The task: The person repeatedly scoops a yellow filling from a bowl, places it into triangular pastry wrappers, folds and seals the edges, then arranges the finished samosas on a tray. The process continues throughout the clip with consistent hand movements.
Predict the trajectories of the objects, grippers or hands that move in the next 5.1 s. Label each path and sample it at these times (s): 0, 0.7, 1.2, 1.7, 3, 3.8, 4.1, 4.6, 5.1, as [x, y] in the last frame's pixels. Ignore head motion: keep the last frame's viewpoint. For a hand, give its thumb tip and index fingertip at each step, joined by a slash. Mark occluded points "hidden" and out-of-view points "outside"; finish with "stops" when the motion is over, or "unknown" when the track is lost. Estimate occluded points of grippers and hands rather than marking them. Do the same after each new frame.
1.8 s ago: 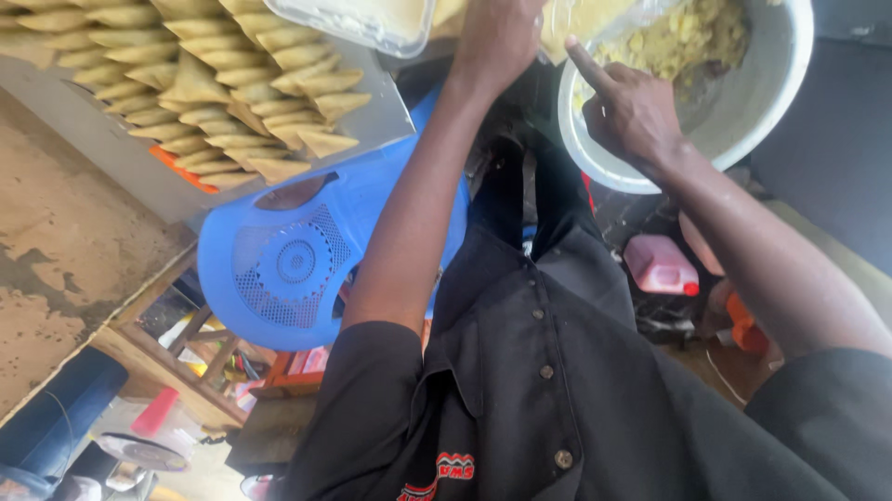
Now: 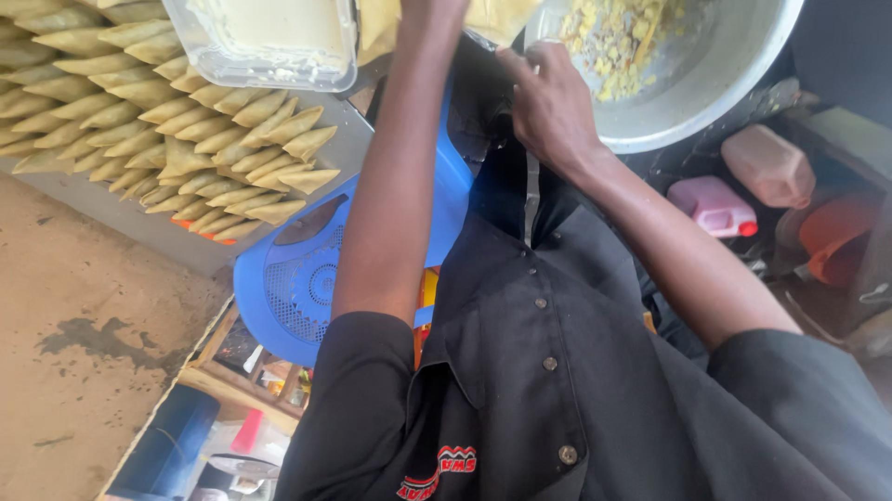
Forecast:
triangular samosa pastry wrapper: hidden outside [594, 25] [608, 85] [501, 135] [507, 157] [521, 159] [601, 128] [774, 107]
metal spoon: hidden hidden hidden hidden hidden hidden [625, 80] [698, 118] [804, 139]
right hand: [525, 81]/[505, 36] outside [577, 72]/[596, 28] [617, 94]/[635, 70] [677, 15]/outside [643, 39]/[637, 37] [643, 83]/[618, 74] [751, 144]/[726, 132] [843, 180]/[824, 153]

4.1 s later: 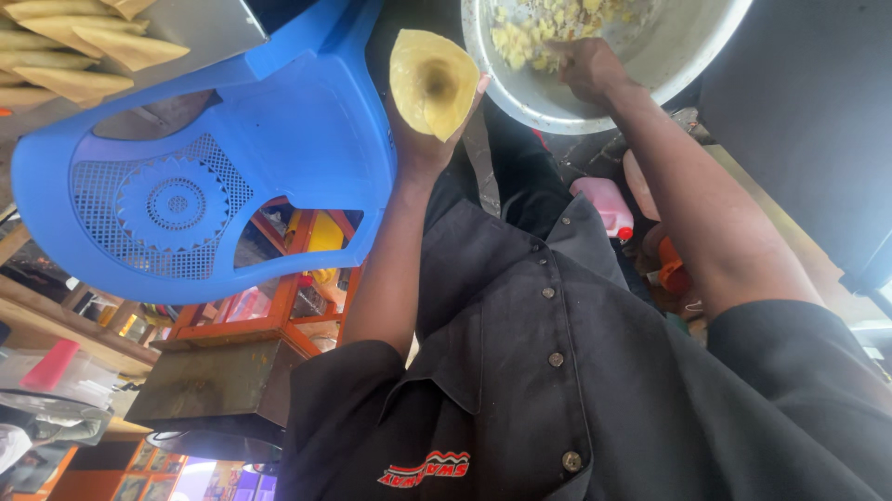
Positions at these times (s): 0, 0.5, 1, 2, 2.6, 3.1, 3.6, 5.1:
triangular samosa pastry wrapper: [432, 84] [531, 78] [721, 83] [473, 98] [724, 23] outside outside [636, 68]
metal spoon: [555, 53] [636, 86] [746, 123] [549, 100] [787, 42] [732, 59] hidden hidden
left hand: [485, 84]/[454, 64] [549, 94]/[542, 54] [735, 110]/[751, 44] [477, 115]/[472, 72] [750, 55]/outside [710, 21]/outside [636, 29]/outside [641, 65]/[647, 51]
right hand: [571, 61]/[549, 44] [679, 130]/[658, 111] [762, 182]/[766, 139] [582, 111]/[565, 95] [800, 124]/[809, 72] [775, 114]/[783, 61] outside [636, 29]/outside

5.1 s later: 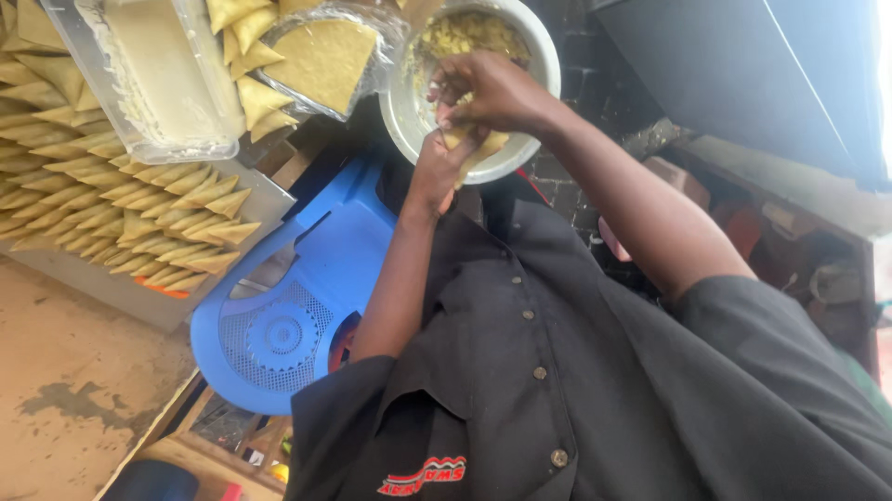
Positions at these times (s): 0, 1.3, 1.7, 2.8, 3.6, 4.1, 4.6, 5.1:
triangular samosa pastry wrapper: [474, 136] [248, 246] [223, 265] [447, 200] [429, 168] [379, 172] [374, 206] [351, 204]
left hand: [482, 132]/[487, 121] [242, 255]/[227, 236] [228, 261]/[213, 245] [435, 218]/[448, 162] [422, 176]/[433, 142] [377, 172]/[377, 139] [393, 193]/[368, 138] [328, 183]/[371, 148]
right hand: [447, 122]/[437, 93] [274, 215]/[261, 199] [258, 78]/[265, 73] [552, 220]/[519, 184] [490, 204]/[413, 153] [469, 196]/[408, 139] [351, 200]/[326, 159] [398, 236]/[343, 227]

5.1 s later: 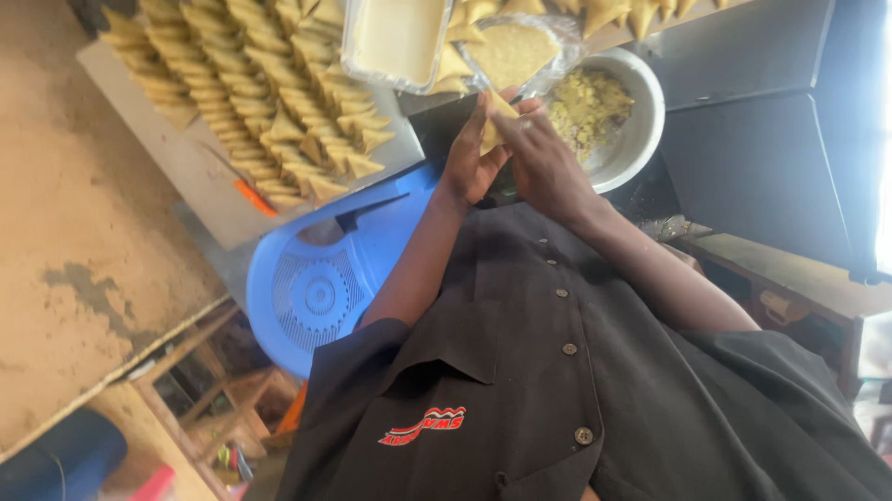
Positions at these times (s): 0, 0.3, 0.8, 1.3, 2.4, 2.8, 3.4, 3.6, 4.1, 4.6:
triangular samosa pastry wrapper: [495, 121] [556, 137] [562, 139] [526, 86] hidden hidden hidden hidden hidden hidden
triangular samosa pastry wrapper: hidden hidden hidden hidden hidden hidden [619, 110] [599, 123] [513, 160] [467, 126]
left hand: [482, 102]/[515, 95] [561, 134]/[576, 119] [568, 128]/[573, 133] [534, 97]/[530, 85] outside outside [606, 96]/[612, 84] [587, 145]/[583, 128] [538, 152]/[521, 144] [496, 113]/[475, 115]
right hand: [521, 156]/[501, 118] [567, 112]/[568, 72] [576, 105]/[572, 69] [555, 80]/[545, 56] unknown

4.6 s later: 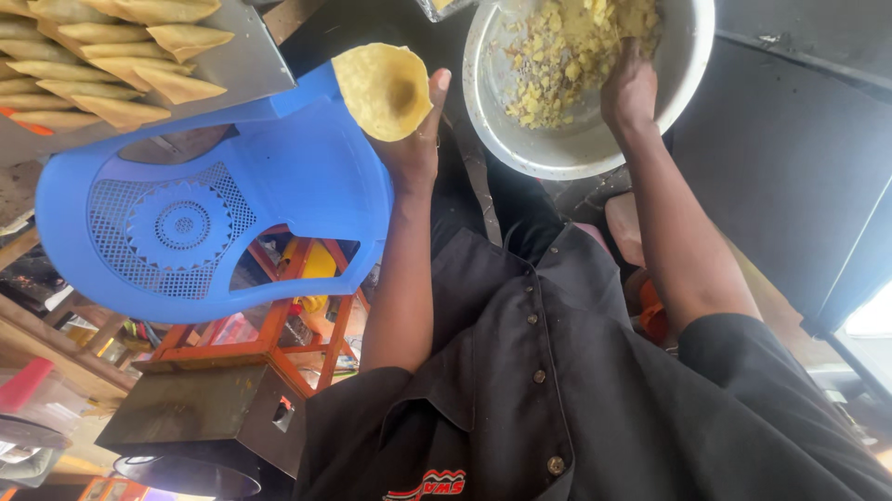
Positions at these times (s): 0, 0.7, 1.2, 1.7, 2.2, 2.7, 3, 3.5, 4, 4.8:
triangular samosa pastry wrapper: [383, 90] [464, 75] [472, 98] [674, 121] [559, 71] [434, 130] [498, 129] [614, 30] outside outside
metal spoon: hidden [562, 93] [560, 137] [733, 146] [627, 102] [557, 135] [588, 139] [653, 88] [628, 56] hidden
left hand: [445, 78]/[404, 64] [490, 91]/[453, 54] [487, 119]/[471, 87] [688, 150]/[689, 89] [568, 95]/[568, 60] [460, 143]/[443, 118] [506, 138]/[504, 105] [629, 39]/outside [605, 7]/outside [585, 32]/outside
right hand: [628, 60]/[630, 36] [579, 100]/[552, 81] [600, 149]/[577, 140] [749, 209]/[747, 164] [672, 158]/[652, 124] [593, 134]/[570, 128] [645, 174]/[607, 140] [683, 153]/[673, 106] [639, 92]/[620, 73] [559, 17]/outside

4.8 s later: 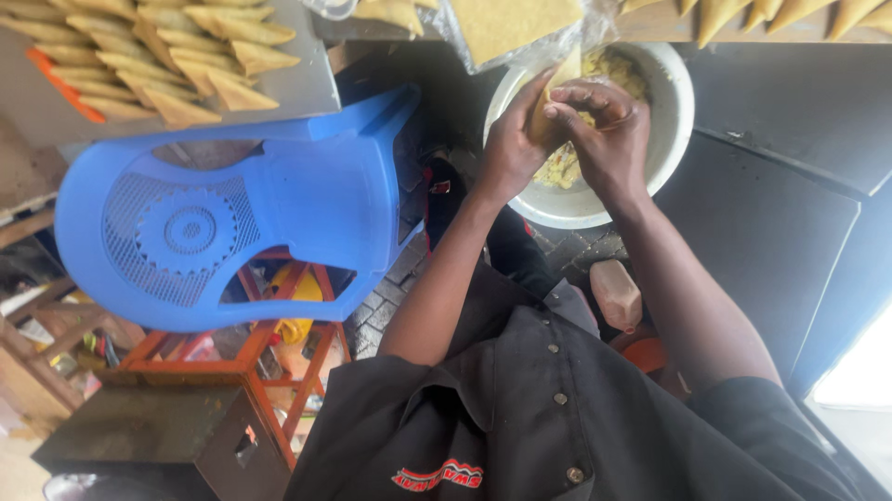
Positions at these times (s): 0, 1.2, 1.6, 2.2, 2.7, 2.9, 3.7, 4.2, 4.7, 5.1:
triangular samosa pastry wrapper: [555, 97] [572, 123] [425, 111] [244, 2] outside outside [414, 55] [526, 79] [501, 111] [473, 112]
left hand: [566, 125]/[557, 73] [575, 119]/[590, 104] [436, 121]/[431, 88] [251, 8]/outside outside outside [402, 59]/[418, 27] [517, 99]/[538, 67] [510, 131]/[521, 103] [480, 141]/[491, 119]
right hand: [547, 112]/[551, 99] [596, 147]/[609, 140] [459, 117]/[472, 92] outside outside outside [470, 120]/[443, 54] [595, 107]/[593, 24] [528, 151]/[504, 90] [516, 132]/[470, 74]

